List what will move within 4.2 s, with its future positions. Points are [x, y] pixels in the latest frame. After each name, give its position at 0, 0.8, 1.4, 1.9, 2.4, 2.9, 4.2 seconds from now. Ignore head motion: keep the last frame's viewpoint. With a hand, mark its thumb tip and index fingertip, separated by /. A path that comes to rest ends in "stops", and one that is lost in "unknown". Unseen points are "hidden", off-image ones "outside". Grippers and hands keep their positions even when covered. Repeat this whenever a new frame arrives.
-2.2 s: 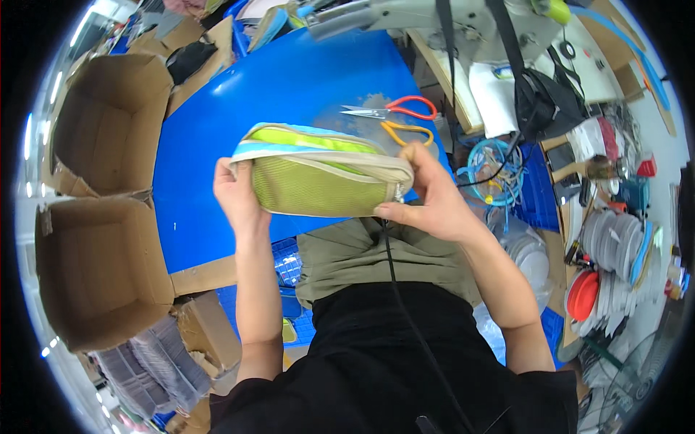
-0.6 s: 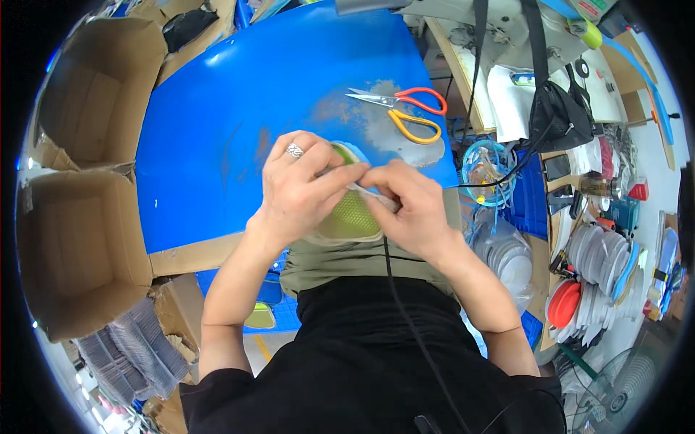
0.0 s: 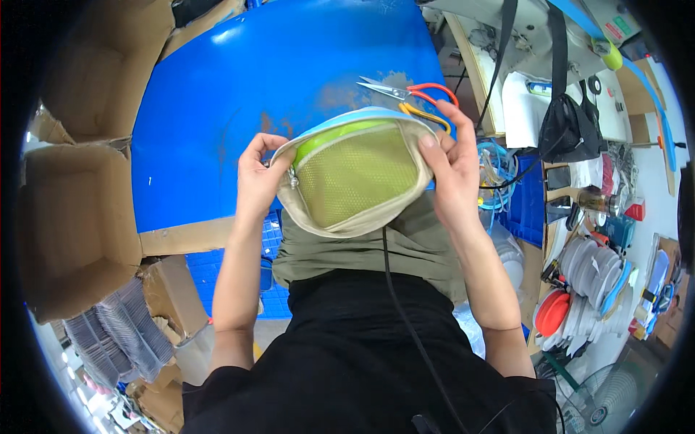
blue pouch with green mesh pocket: [354, 174] [330, 255] [331, 180] [331, 184] [317, 186] [307, 186] [316, 188]
scissors with red and yellow handles: [404, 94] [404, 94] [404, 94] [404, 94] [404, 94] [421, 132] [359, 223]
left hand: [292, 155]/[287, 153] [280, 232]/[278, 226] [226, 181]/[235, 179] [265, 167]/[282, 148] [285, 155]/[294, 146] [250, 149]/[266, 161] [262, 146]/[279, 148]
right hand: [422, 146]/[427, 117] [374, 247]/[380, 240] [396, 141]/[386, 158] [398, 118]/[370, 131] [398, 118]/[401, 109] [424, 154]/[427, 119] [412, 237]/[340, 233]

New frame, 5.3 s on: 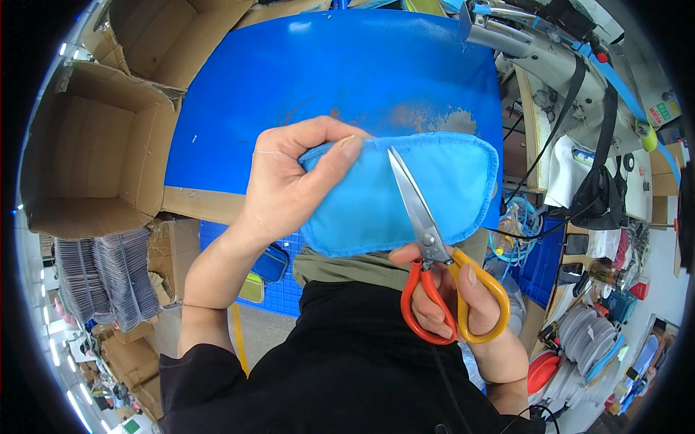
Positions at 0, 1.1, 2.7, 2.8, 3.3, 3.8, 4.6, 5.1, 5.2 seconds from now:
blue pouch with green mesh pocket: [395, 194] [393, 197] [394, 203] [395, 204] [394, 205] stops
left hand: [358, 145]/[367, 147] [349, 146]/[363, 146] [369, 171]/[380, 151] [368, 170]/[380, 151] [371, 167]/[378, 147] [365, 179]/[376, 157] [363, 168]/[383, 145] [363, 173]/[382, 147] [363, 177]/[383, 150]

